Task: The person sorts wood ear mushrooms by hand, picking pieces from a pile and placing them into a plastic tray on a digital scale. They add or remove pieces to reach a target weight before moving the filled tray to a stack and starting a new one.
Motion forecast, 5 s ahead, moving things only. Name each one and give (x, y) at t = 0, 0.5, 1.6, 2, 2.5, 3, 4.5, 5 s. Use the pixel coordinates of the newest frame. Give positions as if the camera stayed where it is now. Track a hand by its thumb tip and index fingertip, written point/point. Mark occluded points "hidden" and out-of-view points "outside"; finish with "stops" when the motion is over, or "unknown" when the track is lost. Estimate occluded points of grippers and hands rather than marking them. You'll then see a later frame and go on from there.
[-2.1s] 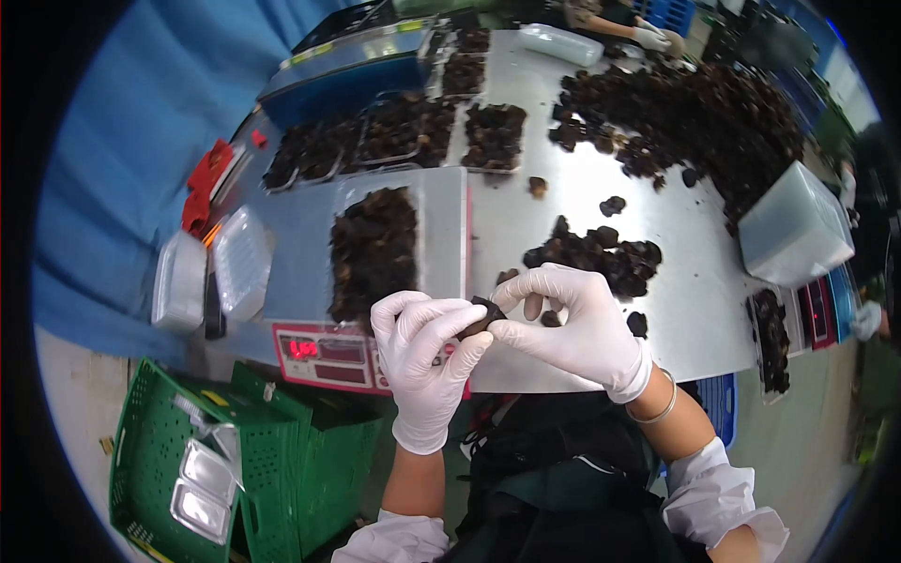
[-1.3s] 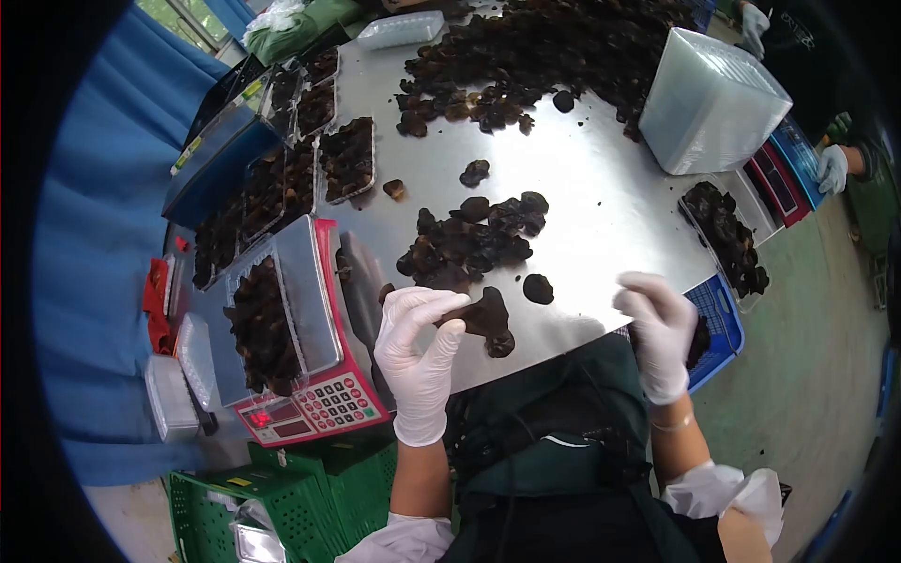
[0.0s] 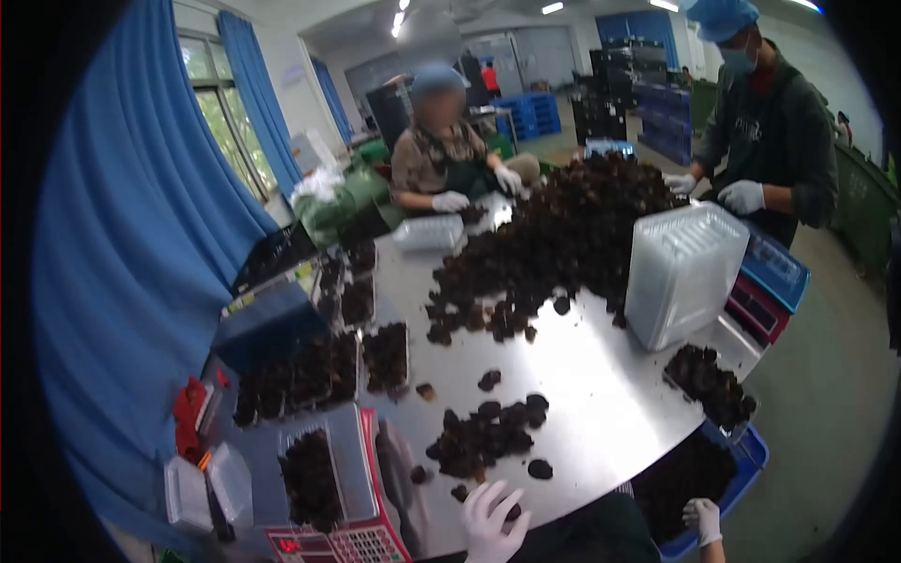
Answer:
clear plastic tray of mushrooms: (311, 479) (311, 479) (311, 479) (311, 479) (311, 479) (311, 479) (351, 358) (340, 362)
left hand: (525, 514)/(516, 492) (488, 507)/(453, 484) (489, 509)/(481, 514) (487, 512)/(479, 517) (476, 520)/(470, 518) (340, 554)/(338, 546) (314, 363)/(316, 358) (248, 417)/(249, 419)
right hand: (693, 502)/(691, 502) (573, 511)/(568, 509) (383, 469)/(368, 462) (315, 468)/(288, 458) (418, 472)/(419, 472) (444, 494)/(436, 486) (377, 343)/(384, 350) (432, 380)/(436, 388)

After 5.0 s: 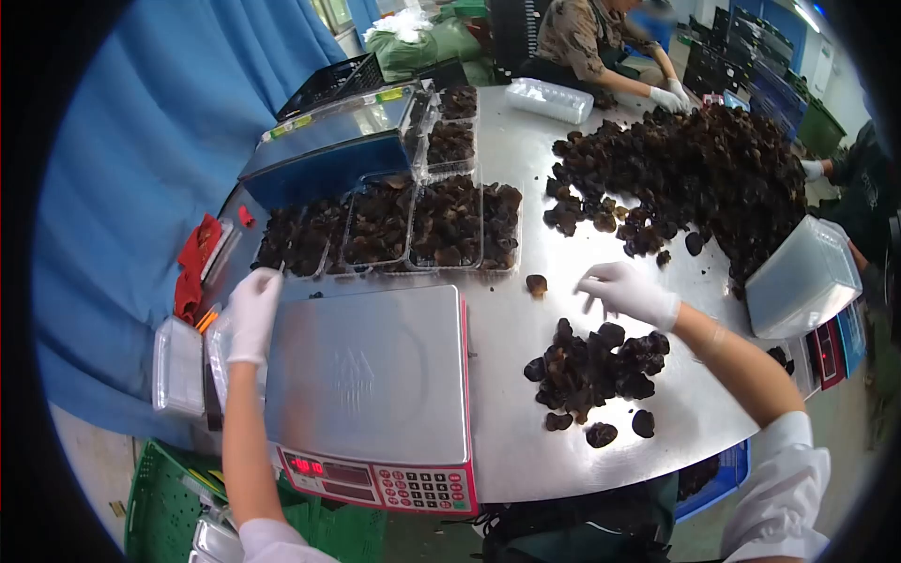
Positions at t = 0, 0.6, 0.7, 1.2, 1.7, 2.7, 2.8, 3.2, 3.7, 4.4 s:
clear plastic tray of mushrooms: (446, 221) (448, 221) (447, 219) (390, 320) (371, 377) (375, 370) (372, 369) (322, 294) (317, 228) (317, 230)
left hand: (277, 280)/(276, 281) (411, 261)/(408, 273) (410, 252)/(407, 263) (337, 376)/(341, 392) (279, 395)/(288, 402) (317, 371)/(321, 376) (324, 377)/(328, 380) (288, 310)/(290, 314) (294, 237)/(293, 240) (251, 349)/(246, 356)
right hand: (579, 284)/(573, 295) (478, 220)/(482, 235) (476, 219)/(481, 231) (432, 320)/(450, 331) (442, 361)/(466, 374) (425, 347)/(443, 367) (421, 348)/(438, 368) (345, 273)/(359, 287) (329, 215)/(336, 227) (675, 395)/(658, 399)

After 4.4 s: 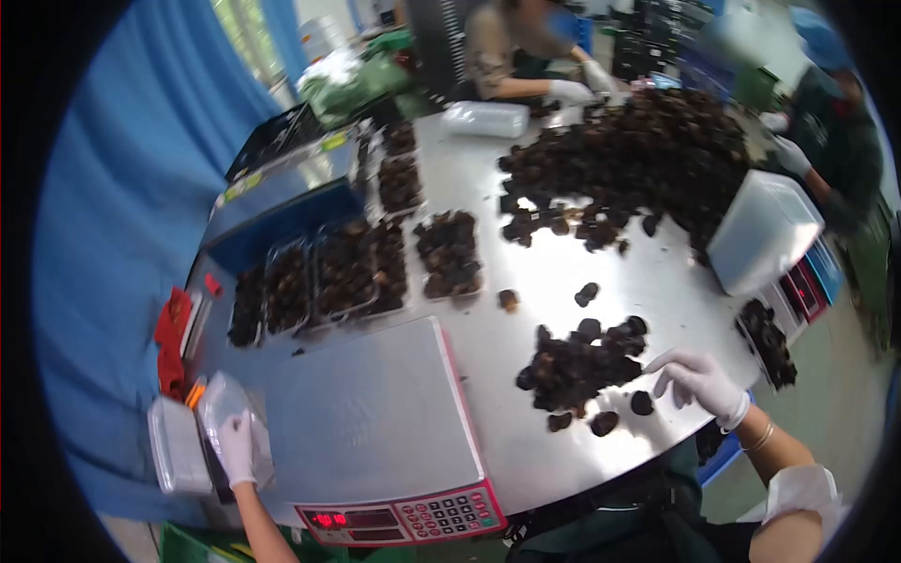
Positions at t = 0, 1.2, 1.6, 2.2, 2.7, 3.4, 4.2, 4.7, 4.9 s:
clear plastic tray of mushrooms: (767, 342) hidden (772, 363) (682, 385) (481, 442) (424, 411) (453, 473) (375, 525) (240, 461)

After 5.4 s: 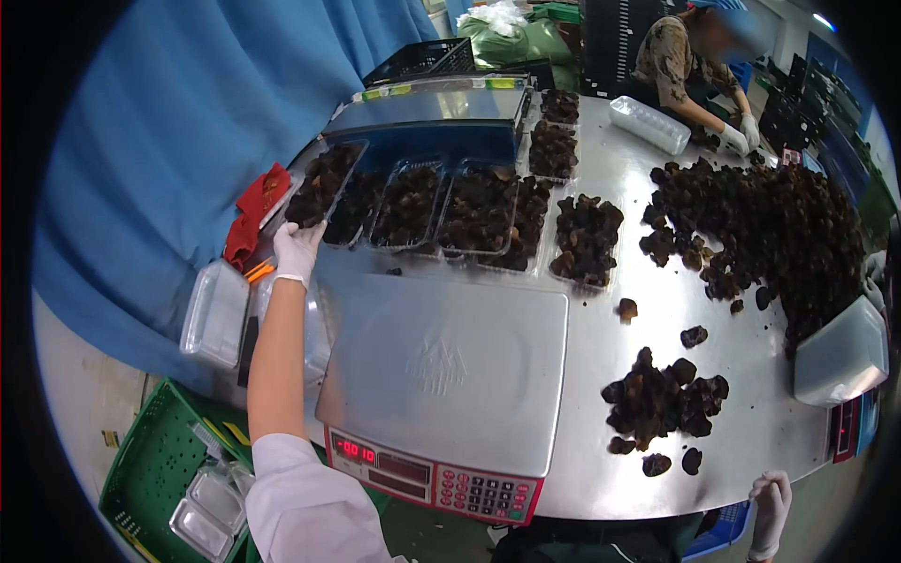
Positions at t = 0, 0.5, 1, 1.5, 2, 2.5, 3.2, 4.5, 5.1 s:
clear plastic tray of mushrooms: (324, 183) (355, 197) (363, 205) stops
clear plastic tray: (303, 327) (303, 327) (303, 327) (315, 326) (297, 313) (466, 360) (453, 373) (453, 373) (462, 377)
handful of wood ear mushrooms: (663, 400) (663, 400) (663, 400) (663, 400) (663, 400) (663, 400) (663, 400) (682, 400) (688, 399)
left hand: (293, 224)/(303, 212) (323, 225)/(331, 218) (304, 247)/(296, 251) (299, 297)/(297, 311) (290, 289)/(292, 300) (403, 371)/(387, 362) (634, 440)/(625, 399) (643, 437)/(653, 396) (472, 453)/(457, 424)
right hand: (772, 483)/(766, 478) (786, 502)/(780, 491) (782, 516)/(778, 510) (766, 500)/(761, 492) (746, 491)/(741, 484) (752, 478)/(745, 473) (638, 345)/(623, 327) (731, 423)/(739, 400) (725, 410)/(720, 406)

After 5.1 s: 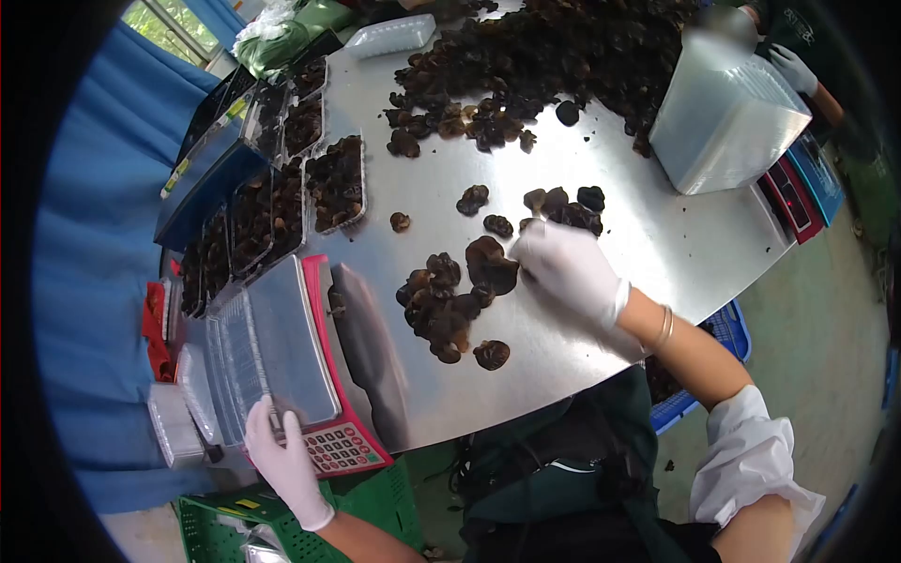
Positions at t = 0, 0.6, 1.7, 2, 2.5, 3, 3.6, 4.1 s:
handful of wood ear mushrooms: (486, 270) (486, 270) (500, 260) (513, 251) (507, 254) (538, 247) (501, 266) (496, 269)
left hand: (284, 419)/(264, 401) (432, 322)/(413, 294) (400, 344)/(375, 316) (406, 345)/(379, 316) (410, 348)/(387, 322) (469, 330)/(419, 284) (418, 268)/(396, 244) (443, 220)/(443, 198)
right hand: (529, 259)/(520, 258) (615, 219)/(612, 207) (565, 283)/(554, 244) (476, 299)/(449, 289) (517, 265)/(502, 255) (691, 296)/(697, 269) (554, 226)/(542, 196) (475, 207)/(470, 187)

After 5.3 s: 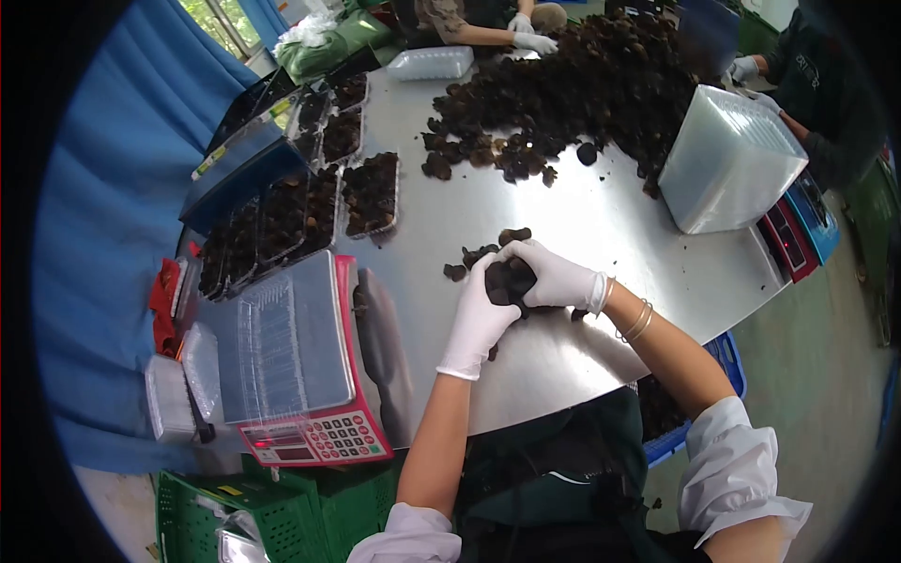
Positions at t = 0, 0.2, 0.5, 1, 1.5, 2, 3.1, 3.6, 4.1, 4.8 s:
handful of wood ear mushrooms: (508, 281) (489, 278) (297, 311) (266, 347) stops
wood ear mushroom piece: hidden hidden hidden (284, 325) (284, 325) (264, 313) hidden hidden hidden hidden
small bunch of wood ear mushrooms: hidden hidden hidden hidden hidden (421, 282) (457, 273) (578, 279) (282, 408) hidden
small bunch of wood ear mushrooms: hidden hidden hidden hidden (510, 240) (510, 240) (612, 286) (618, 313) (343, 306) hidden
left hand: (516, 310)/(493, 255) (496, 306)/(475, 253) (309, 338)/(270, 288) (284, 407)/(236, 366) (272, 400)/(229, 381) (318, 420)/(286, 396) (454, 275)/(455, 268) (575, 284)/(578, 276) (294, 406)/(283, 390) (204, 482)/(203, 462)
right hand: (526, 299)/(499, 263) (507, 302)/(476, 266) (315, 329)/(271, 297) (278, 335)/(240, 339) (289, 308)/(294, 281) (265, 329)/(256, 301) (608, 295)/(604, 292) (607, 323)/(608, 319) (325, 323)/(333, 315) (384, 297)/(375, 267)

